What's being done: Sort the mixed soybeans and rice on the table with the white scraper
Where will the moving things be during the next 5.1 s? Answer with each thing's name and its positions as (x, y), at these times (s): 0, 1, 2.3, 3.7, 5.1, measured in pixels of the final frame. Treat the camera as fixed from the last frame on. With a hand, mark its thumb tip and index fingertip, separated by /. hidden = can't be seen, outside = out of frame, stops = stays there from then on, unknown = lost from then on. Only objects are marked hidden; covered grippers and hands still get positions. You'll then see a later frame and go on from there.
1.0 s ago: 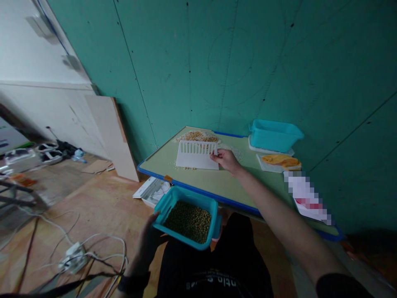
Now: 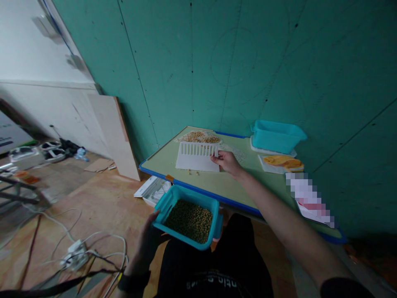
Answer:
white slotted scraper: (198, 156) (195, 161) (205, 147) (201, 154) (200, 157)
right hand: (206, 159)/(208, 157) (204, 165)/(205, 162) (213, 147)/(216, 151) (211, 156)/(213, 156) (210, 158)/(213, 157)

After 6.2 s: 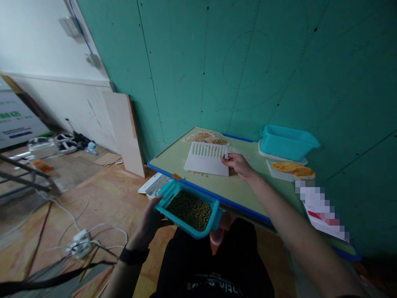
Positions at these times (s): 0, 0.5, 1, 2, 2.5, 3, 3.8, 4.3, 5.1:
white slotted scraper: (207, 158) (206, 159) (204, 161) (201, 166) (200, 169) (198, 170) (200, 158) (195, 161) (188, 162)
left hand: (163, 195)/(170, 200) (163, 195)/(171, 199) (163, 195)/(170, 200) (165, 196)/(172, 202) (164, 195)/(174, 200) (166, 196)/(172, 198) (158, 195)/(161, 199) (159, 197)/(160, 196) (155, 193)/(160, 197)
right hand: (217, 161)/(219, 160) (216, 161)/(219, 160) (214, 164)/(216, 162) (213, 168)/(214, 167) (210, 178)/(211, 168) (207, 179)/(209, 166) (206, 163)/(210, 159) (201, 165)/(206, 160) (195, 166)/(198, 161)

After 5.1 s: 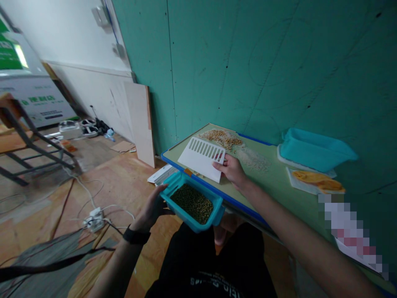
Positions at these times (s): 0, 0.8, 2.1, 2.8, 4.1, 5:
white slotted scraper: (202, 159) (202, 160) (179, 168) (188, 166) (235, 159) (232, 162)
teal plastic tub of beans: (192, 202) (193, 202) (194, 211) (195, 213) (198, 210) (199, 209)
left hand: (167, 185)/(171, 190) (167, 185)/(172, 191) (172, 191)/(178, 193) (171, 195)/(176, 193) (171, 192)/(178, 196) (172, 192)/(181, 195)
right hand: (209, 164)/(212, 158) (209, 164)/(212, 159) (195, 182)/(187, 176) (202, 180)/(195, 173) (244, 164)/(247, 162) (242, 166)/(244, 163)

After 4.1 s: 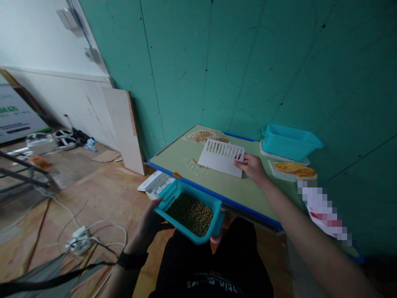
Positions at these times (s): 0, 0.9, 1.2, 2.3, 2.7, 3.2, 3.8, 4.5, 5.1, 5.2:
white slotted scraper: (221, 157) (218, 161) (233, 161) (244, 177) (235, 198) (214, 165) (210, 168) (207, 172) (206, 182) (204, 184)
teal plastic tub of beans: (190, 212) (190, 212) (191, 212) (195, 212) (199, 214) (191, 209) stops
left hand: (160, 198)/(168, 201) (162, 198)/(172, 200) (162, 199)/(171, 202) (167, 196)/(176, 200) (171, 197)/(180, 204) (163, 194)/(172, 197) (162, 194)/(172, 198) unknown
right hand: (230, 162)/(232, 160) (227, 164)/(230, 161) (242, 167)/(244, 166) (257, 185)/(257, 188) (251, 213)/(244, 210) (225, 173)/(225, 175) (221, 174)/(221, 174) (219, 177)/(219, 178) (222, 190)/(217, 190) (221, 192)/(214, 191)

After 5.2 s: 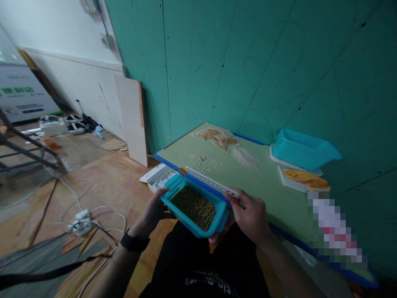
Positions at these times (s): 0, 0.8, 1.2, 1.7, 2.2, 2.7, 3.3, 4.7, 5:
white slotted scraper: (211, 183) (206, 174) (225, 172) (221, 182) (220, 165) (223, 166) (213, 158) (244, 158) (254, 164)
teal plastic tub of beans: (194, 206) (193, 209) (192, 211) (194, 216) stops
left hand: (167, 188)/(174, 191) (167, 191)/(173, 197) (166, 193)/(172, 200) (164, 200)/(171, 207) unknown
right hand: (228, 193)/(221, 192) (233, 188)/(218, 182) (248, 185)/(236, 181) (246, 193)/(233, 188) (236, 178)/(232, 177) (236, 179)/(234, 178) (226, 171)/(223, 168) (259, 179)/(252, 171) (268, 176)/(261, 172)

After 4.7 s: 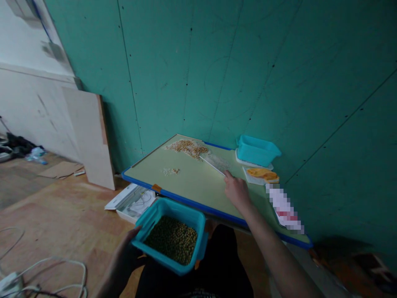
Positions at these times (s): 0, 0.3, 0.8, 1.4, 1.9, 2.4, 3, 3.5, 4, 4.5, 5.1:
white slotted scraper: (214, 165) (223, 169) (224, 170) (184, 151) (180, 158) (178, 160) (176, 162) (175, 163) (174, 165) (172, 167) (174, 165)
teal plastic tub of beans: (170, 236) (170, 235) (171, 235) (168, 233) (167, 233) (166, 232) (165, 231) (165, 231) (162, 230) stops
left hand: (139, 227)/(144, 225) (140, 229)/(144, 226) (140, 232)/(143, 225) (135, 226)/(140, 225) (131, 231)/(137, 227) (131, 231)/(136, 228) (131, 229)/(141, 228) (131, 236)/(134, 226) (127, 228)/(138, 227) (126, 227)/(135, 225) (126, 225)/(135, 225)
right hand: (228, 181)/(222, 176) (235, 178)/(230, 175) (236, 176)/(234, 176) (190, 156)/(192, 154) (188, 160)/(191, 158) (187, 162)/(190, 160) (185, 164)/(188, 161) (184, 165)/(187, 162) stops

